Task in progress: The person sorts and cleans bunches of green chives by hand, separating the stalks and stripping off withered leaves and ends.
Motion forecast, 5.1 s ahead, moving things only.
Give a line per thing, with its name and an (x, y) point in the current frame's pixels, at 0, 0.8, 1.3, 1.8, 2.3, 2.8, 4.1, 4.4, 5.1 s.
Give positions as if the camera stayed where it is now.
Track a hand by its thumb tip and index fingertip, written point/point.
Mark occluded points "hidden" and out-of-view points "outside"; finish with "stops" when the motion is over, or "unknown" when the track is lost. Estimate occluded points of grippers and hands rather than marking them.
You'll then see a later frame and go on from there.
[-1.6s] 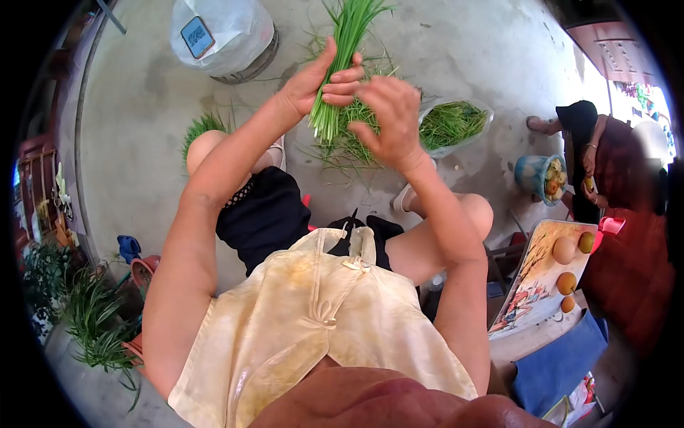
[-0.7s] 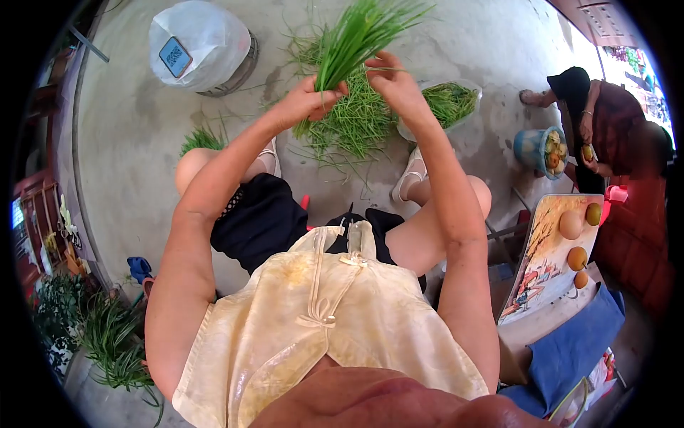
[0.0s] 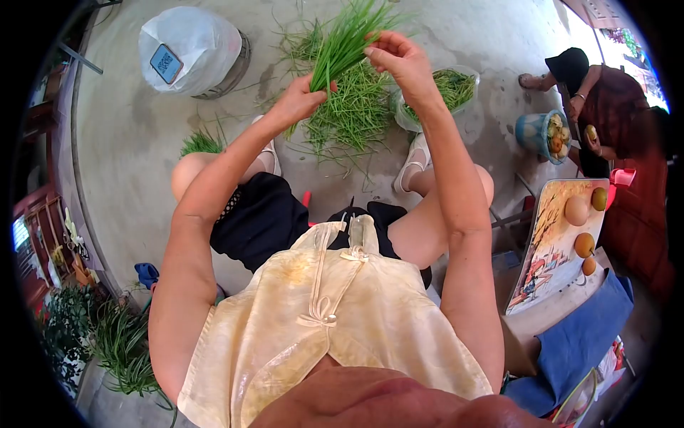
bunch of green chives: (335, 59) (314, 50) (288, 47) (298, 47) (312, 52) (298, 39) (318, 40) (311, 33) (331, 52)
left hand: (328, 94)/(334, 88) (322, 70)/(314, 76) (290, 54)/(277, 77) (289, 70)/(299, 86) (301, 74)/(304, 95) (302, 59)/(287, 72) (311, 63)/(312, 58) (294, 58)/(291, 49) (304, 69)/(302, 60)
right hand: (370, 50)/(368, 38) (382, 50)/(385, 48) (384, 54)/(386, 55) (393, 31)/(386, 22) (371, 37)/(370, 32) (388, 63)/(381, 58) (415, 30)/(405, 33) (372, 62)/(374, 63) (390, 38)/(398, 22)

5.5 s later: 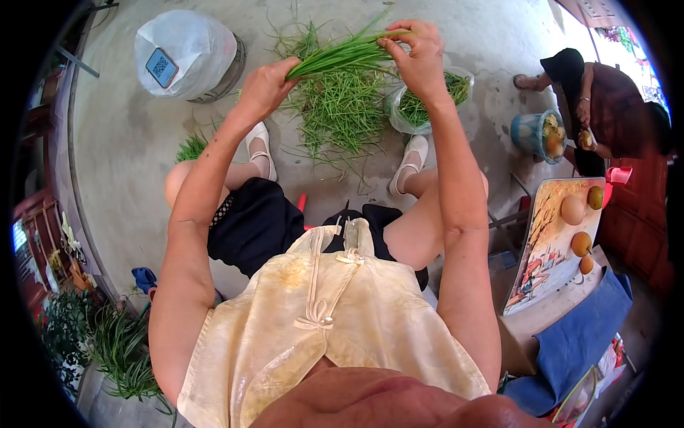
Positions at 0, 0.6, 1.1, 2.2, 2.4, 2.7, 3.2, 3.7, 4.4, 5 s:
bunch of green chives: (329, 58) (316, 57) (294, 52) (291, 63) (297, 62) (288, 42) (306, 45) (314, 45) (314, 47) (317, 56)
left hand: (298, 77)/(298, 67) (291, 71)/(295, 57) (259, 65)/(264, 53) (258, 70)/(266, 61) (273, 73)/(275, 62) (272, 64)/(271, 57) (290, 66)/(289, 58) (300, 65)/(298, 57) (299, 67)/(299, 57) (300, 71)/(299, 61)
right hand: (385, 41)/(387, 36) (395, 31)/(395, 25) (408, 35)/(405, 31) (372, 58)/(371, 55) (403, 33)/(398, 35) (396, 43)/(387, 40) (380, 33)/(381, 27) (363, 35)/(381, 27) (431, 7)/(422, 12) (375, 29)/(376, 24)

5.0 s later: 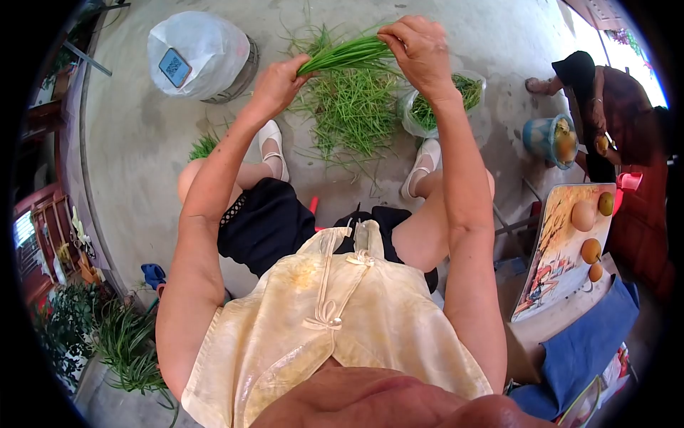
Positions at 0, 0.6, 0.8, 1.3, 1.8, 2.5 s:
bunch of green chives: (329, 58) (296, 41) (291, 42) (284, 37) (320, 59) (326, 65)
left hand: (313, 73)/(311, 63) (296, 58)/(285, 68) (290, 54)/(285, 67) (280, 59)/(286, 73) (302, 88)/(308, 94) (314, 92)/(307, 92)
right hand: (386, 32)/(387, 26) (415, 31)/(423, 40) (401, 27)/(404, 28) (415, 17)/(415, 15) (418, 23)/(409, 15) (384, 35)/(381, 26)

